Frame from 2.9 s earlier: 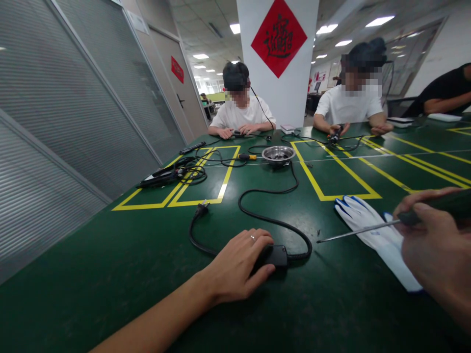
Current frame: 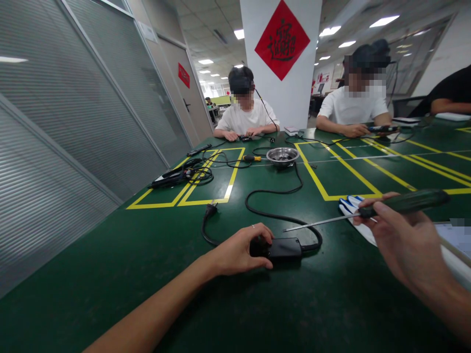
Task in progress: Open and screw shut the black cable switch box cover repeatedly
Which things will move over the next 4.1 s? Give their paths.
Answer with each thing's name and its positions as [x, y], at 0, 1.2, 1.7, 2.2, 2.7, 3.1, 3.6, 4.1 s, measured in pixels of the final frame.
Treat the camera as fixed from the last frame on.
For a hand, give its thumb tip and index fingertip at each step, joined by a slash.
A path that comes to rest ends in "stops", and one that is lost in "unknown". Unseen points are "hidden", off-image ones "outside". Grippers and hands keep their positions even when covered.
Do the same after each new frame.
green-handled screwdriver: [369, 211] [381, 208] [377, 206] [379, 210] [380, 207] [350, 225] stops
left hand: [274, 268]/[273, 246] [277, 266]/[293, 249] [277, 264]/[293, 250] [279, 266]/[292, 251] [277, 266]/[281, 238] stops
right hand: [378, 203]/[382, 196] [392, 205]/[462, 167] [394, 205]/[454, 165] [407, 206]/[456, 167] [402, 195]/[443, 172] [369, 224]/[401, 190] [375, 230]/[416, 185] [376, 225]/[401, 188]

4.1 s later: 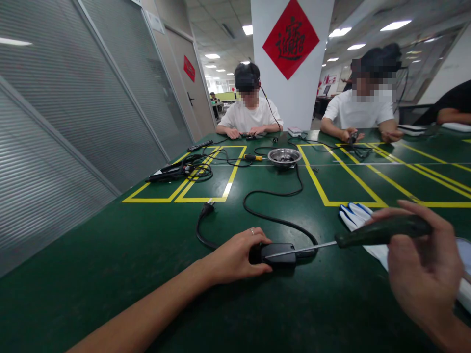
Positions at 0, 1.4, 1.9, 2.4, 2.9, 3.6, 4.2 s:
green-handled screwdriver: [349, 239] [347, 236] [342, 229] [341, 231] [346, 237] [346, 241] [345, 244]
black switch box top cover: [278, 252] [278, 254] [279, 254] [278, 252] [278, 252] [263, 235] [246, 222]
black switch box bottom shell: [280, 263] [279, 264] [280, 265] [279, 263] [279, 263] [264, 245] [249, 231]
black power cable with switch circuit board: [297, 255] [298, 257] [299, 257] [297, 255] [297, 254] [282, 236] [264, 223]
left hand: [272, 273]/[277, 247] [270, 274]/[276, 250] [272, 273]/[278, 248] [274, 272]/[278, 248] [274, 273]/[279, 249] [261, 251]/[263, 233] [250, 231]/[252, 217]
right hand: [380, 240]/[410, 203] [375, 233]/[397, 197] [373, 228]/[391, 194] [370, 229]/[390, 197] [380, 236]/[401, 200] unknown

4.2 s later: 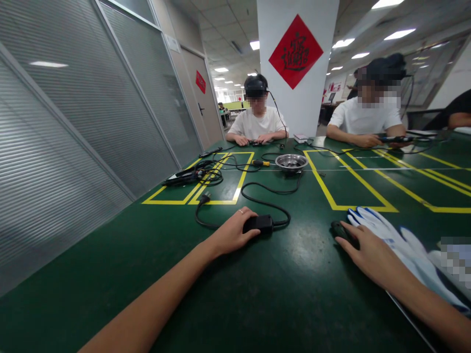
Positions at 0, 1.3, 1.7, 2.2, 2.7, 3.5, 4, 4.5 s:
green-handled screwdriver: [355, 246] hidden hidden hidden hidden [358, 255] stops
black switch box top cover: [258, 222] [320, 232] [332, 221] [327, 211] [320, 219] [307, 218] stops
black switch box bottom shell: [260, 230] [261, 232] [264, 233] [262, 231] [262, 231] [261, 230] [286, 260] [289, 264]
black power cable with switch circuit board: [274, 224] [272, 225] [275, 223] [270, 214] [268, 214] [268, 207] [275, 211] [306, 250]
left hand: [261, 230]/[262, 218] [266, 232]/[260, 218] [265, 230]/[260, 222] [261, 220]/[256, 213] [261, 220]/[255, 213] [257, 214]/[252, 210] [263, 220]/[259, 212] [290, 272]/[290, 245]
right hand: [339, 237]/[340, 223] [336, 239]/[322, 223] [350, 224]/[340, 219] [343, 210]/[334, 207] [322, 203]/[311, 209] [275, 236]/[267, 224] [301, 272]/[291, 264] [317, 257]/[300, 244]

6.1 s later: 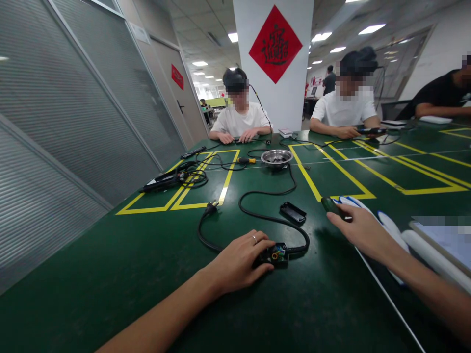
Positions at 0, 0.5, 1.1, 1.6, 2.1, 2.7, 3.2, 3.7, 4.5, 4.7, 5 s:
green-handled screwdriver: [344, 226] [333, 231] hidden hidden [348, 237] [349, 230] [350, 226] [370, 198] [361, 201] [356, 205] [352, 210]
black switch box top cover: [293, 213] [293, 213] [302, 217] [304, 210] [265, 234] [272, 250] stops
small black screw: hidden hidden hidden hidden hidden [296, 217] [296, 217] [296, 217] [293, 215] [283, 234] [281, 242]
left hand: [272, 270]/[280, 247] [270, 270]/[277, 250] [269, 272]/[274, 252] [269, 250]/[268, 235] [267, 241]/[270, 221] [277, 268]/[282, 237] [281, 271]/[282, 231] [276, 266]/[283, 248] [270, 267]/[283, 251] stops
right hand: [329, 212]/[329, 214] [312, 219]/[317, 208] [308, 223]/[304, 211] [309, 219]/[309, 199] [283, 258]/[277, 230] [323, 219]/[316, 209] [335, 213]/[338, 209] [379, 193]/[392, 186] [369, 196]/[376, 189] [364, 197]/[367, 193] [361, 202]/[361, 195]

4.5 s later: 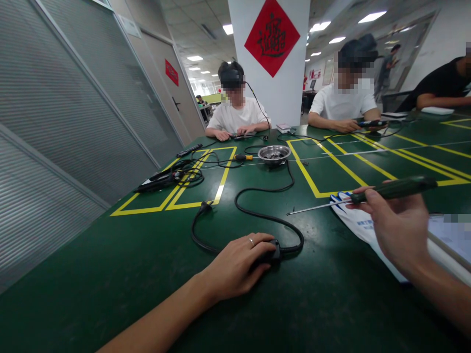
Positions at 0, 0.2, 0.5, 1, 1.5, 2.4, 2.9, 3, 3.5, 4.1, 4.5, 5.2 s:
green-handled screwdriver: [359, 198] [354, 202] [350, 207] [350, 206] [349, 206] [371, 196] [360, 196] [361, 196] [341, 212] [339, 214] [344, 212] [373, 202]
black switch box top cover: [268, 249] [267, 249] [267, 249] [267, 248] [268, 248] [264, 249] [269, 247] [276, 244] stops
black switch box bottom shell: [270, 260] [270, 260] [270, 260] [270, 259] [271, 259] [268, 260] [271, 257] [278, 255] stops
black power cable with switch circuit board: [282, 250] [282, 250] [282, 250] [282, 250] [282, 249] [282, 250] [288, 247] [295, 243] [298, 243] [299, 242] [298, 242] [293, 244]
small black screw: [288, 214] [278, 233] [275, 242] [277, 240] [277, 240] hidden hidden hidden hidden hidden hidden hidden
small black screw: [294, 208] [294, 208] [294, 208] [294, 208] [294, 208] [294, 208] [294, 207] [289, 210] [268, 247] hidden hidden hidden
left hand: [265, 267]/[278, 250] [266, 267]/[280, 250] [266, 268]/[280, 250] [266, 268]/[279, 251] [266, 267]/[280, 251] [264, 265]/[268, 244] [261, 265]/[267, 243] [265, 263]/[269, 240] [255, 244]/[265, 242] [263, 250]/[267, 245] [262, 250]/[268, 251] [265, 261]/[288, 248]
right hand: [368, 192]/[375, 184] [362, 194]/[366, 188] [359, 198]/[360, 191] [360, 196]/[357, 192] [358, 196]/[358, 193] [381, 185]/[391, 182] [369, 190]/[374, 184] [372, 189]/[379, 183] [350, 204]/[348, 198] [349, 207]/[349, 200] [355, 205]/[353, 199] [381, 193]/[396, 175]

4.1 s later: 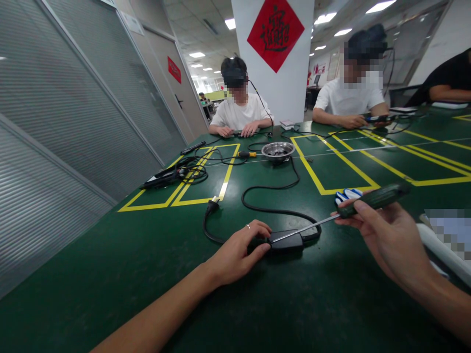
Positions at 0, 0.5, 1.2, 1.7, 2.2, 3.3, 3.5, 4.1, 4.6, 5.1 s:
green-handled screwdriver: [347, 210] [352, 208] [383, 198] [375, 201] [382, 202] [382, 207] [384, 209] [373, 202] [371, 202] [345, 218]
left hand: [268, 246]/[273, 241] [267, 246]/[273, 247] [271, 257]/[294, 244] [277, 257]/[298, 242] [279, 257]/[299, 243] [281, 255]/[298, 240] [280, 255]/[299, 241] [278, 255]/[298, 239] [275, 252]/[277, 230] [276, 254]/[280, 230]
right hand: [358, 203]/[357, 196] [363, 201]/[361, 195] [392, 189]/[408, 170] [376, 203]/[454, 157] [420, 189]/[460, 155] [459, 200]/outside [416, 203]/outside [417, 195]/[453, 163] [407, 198]/[448, 168] [375, 226]/[411, 187]

